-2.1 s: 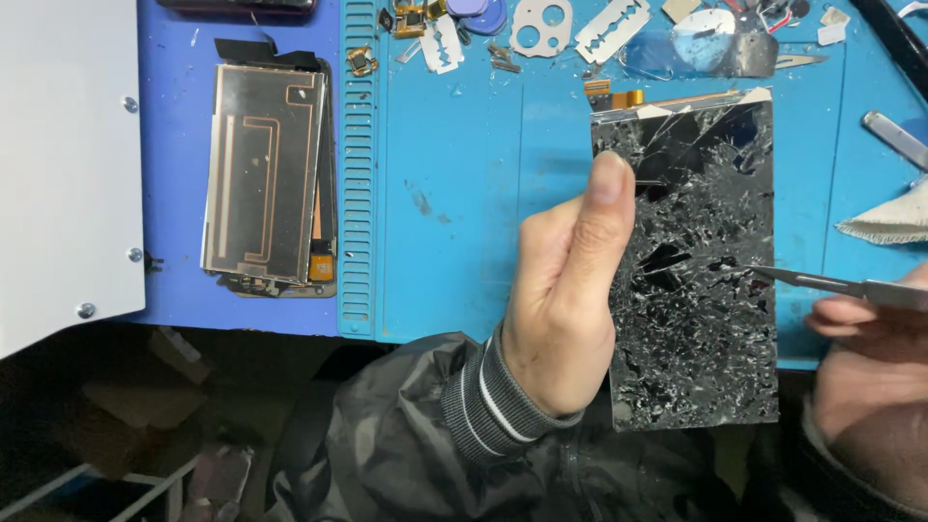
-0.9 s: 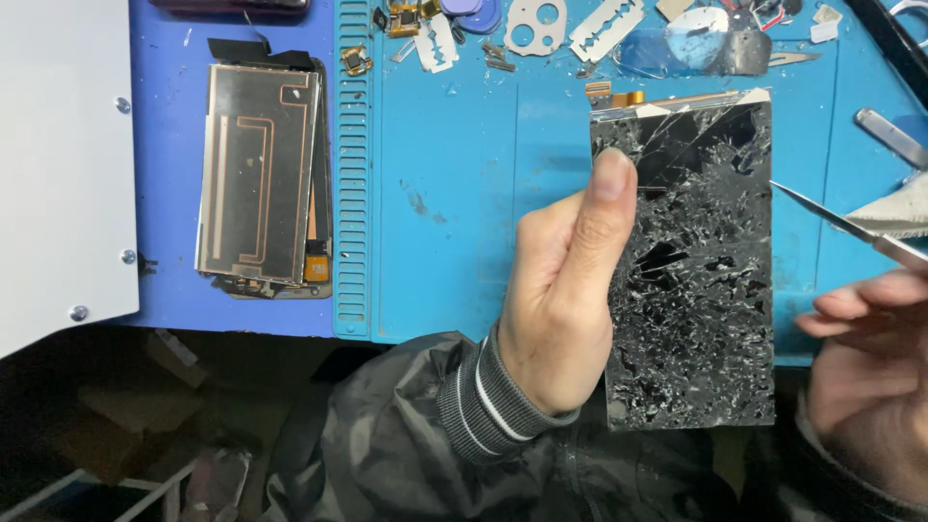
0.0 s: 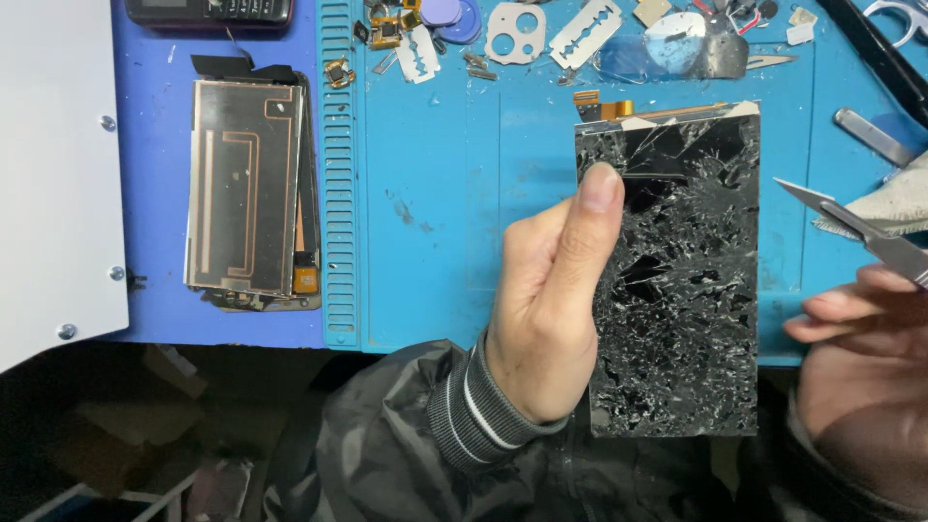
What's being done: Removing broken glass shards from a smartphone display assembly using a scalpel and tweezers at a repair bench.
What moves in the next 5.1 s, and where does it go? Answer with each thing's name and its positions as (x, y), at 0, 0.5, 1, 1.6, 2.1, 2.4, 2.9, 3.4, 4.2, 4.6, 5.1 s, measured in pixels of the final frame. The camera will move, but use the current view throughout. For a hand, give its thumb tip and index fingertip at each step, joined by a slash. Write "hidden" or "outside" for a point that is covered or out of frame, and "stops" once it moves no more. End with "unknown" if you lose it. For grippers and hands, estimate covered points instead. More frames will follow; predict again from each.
shattered phone display: (671, 271) (667, 277) (676, 282) (677, 297) (679, 295) (687, 281) (690, 304) (694, 309) (693, 304) (696, 303) (698, 312)
metal scalpel: (879, 244) (845, 246) (823, 241) (834, 242) (793, 248) (798, 244) (812, 249) (805, 250) (815, 252) (805, 250) (807, 252)
left hand: (601, 186)/(594, 273) (600, 192)/(590, 278) (621, 207)/(597, 293) (662, 225)/(684, 212) (666, 226)/(683, 217) (682, 233)/(688, 228) (680, 242)/(677, 265) (680, 245)/(677, 267) (679, 237)/(676, 255) (684, 240)/(667, 273) (685, 249)/(672, 283)
right hand: outside outside/(897, 284) (925, 317)/(915, 272) outside/(902, 297) (910, 328)/(895, 280) (909, 316)/(896, 275) (922, 308)/(905, 272) (909, 301)/(856, 288) (925, 312)/(878, 284) (919, 307)/(860, 288) (901, 295)/(818, 297)

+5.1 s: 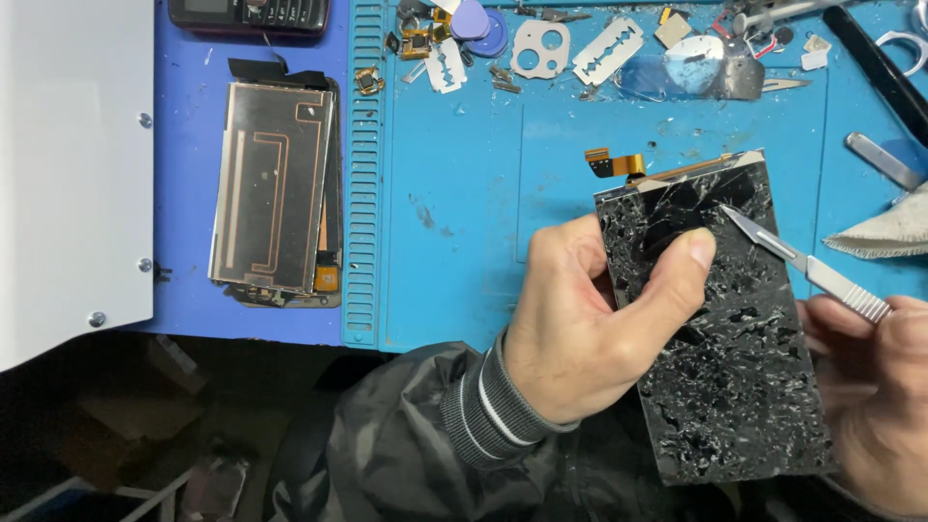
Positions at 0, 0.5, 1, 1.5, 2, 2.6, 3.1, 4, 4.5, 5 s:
shattered phone display: (712, 318) (713, 323) (711, 329) (716, 323) (719, 333) (690, 262) (702, 286) (731, 294) (734, 286) (738, 283)
metal scalpel: (813, 270) (811, 267) (808, 266) (817, 272) (812, 280) (716, 245) (726, 247) (845, 270) (815, 277) (883, 268)
left hand: (701, 256)/(688, 290) (699, 257)/(689, 286) (701, 257)/(686, 290) (704, 254)/(689, 292) (691, 250)/(674, 300) (668, 232)/(699, 242) (686, 229)/(723, 242) (702, 233)/(720, 239) (710, 226)/(715, 236) (708, 223)/(728, 213)
right hand: (906, 314)/(824, 314) (909, 310)/(813, 309) (910, 314)/(836, 300) (913, 316)/(838, 258) (906, 330)/(797, 294) (783, 267)/(773, 276) (798, 283)/(787, 282) (921, 341)/outside (868, 337)/(901, 302) (915, 362)/(926, 308)

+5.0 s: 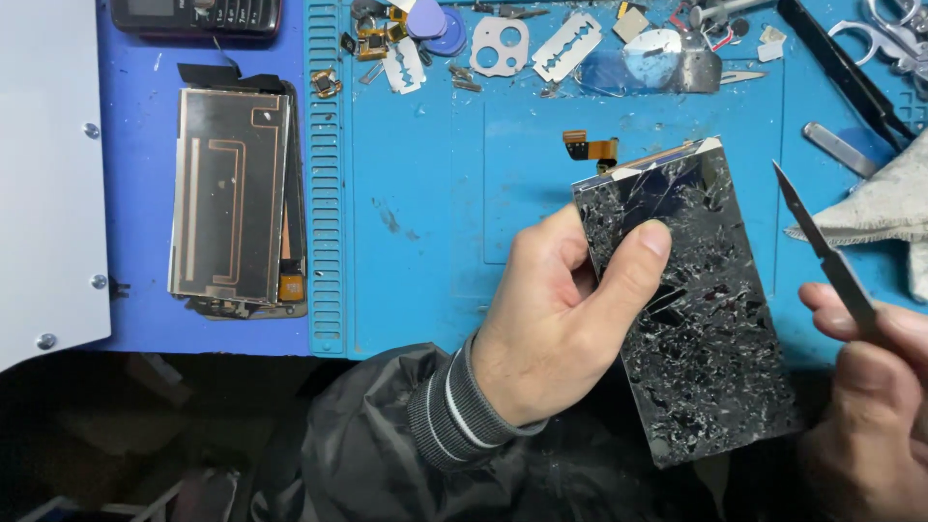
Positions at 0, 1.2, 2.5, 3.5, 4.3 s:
metal scalpel: (838, 271) (770, 291) (766, 290) (834, 284) (780, 296)
left hand: (656, 248)/(678, 234) (668, 246)/(679, 250) (665, 252)/(668, 287) (663, 244)/(677, 259) (670, 249)/(672, 275)
right hand: (868, 361)/(878, 309) (817, 400)/(809, 332) (805, 389)/(802, 327) (860, 391)/(843, 355) (836, 401)/(825, 336)

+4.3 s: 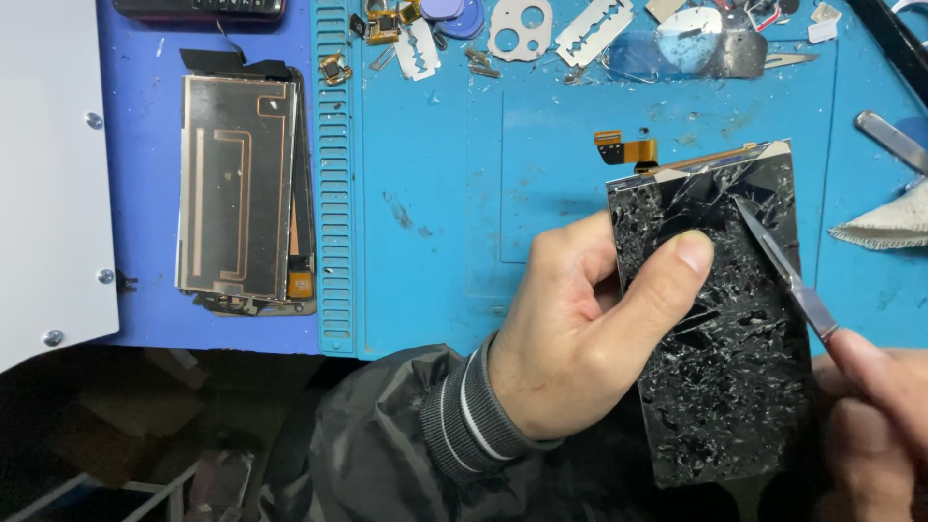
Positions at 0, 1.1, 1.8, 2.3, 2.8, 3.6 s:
shattered phone display: (718, 316) (720, 323) (696, 334) (702, 323) stops
metal scalpel: (806, 300) (798, 296) (780, 302) (788, 301) (779, 296) (775, 295)
left hand: (692, 259)/(693, 286) (693, 261)/(678, 307) (677, 225)/(655, 300) (687, 238)/(663, 302) (689, 234)/(672, 294) (682, 228)/(661, 302)
right hand: (861, 414)/(852, 345) (829, 367)/(815, 393) (822, 416)/(823, 352) (850, 417)/(831, 344) (812, 399)/(823, 341) (805, 404)/(818, 342)

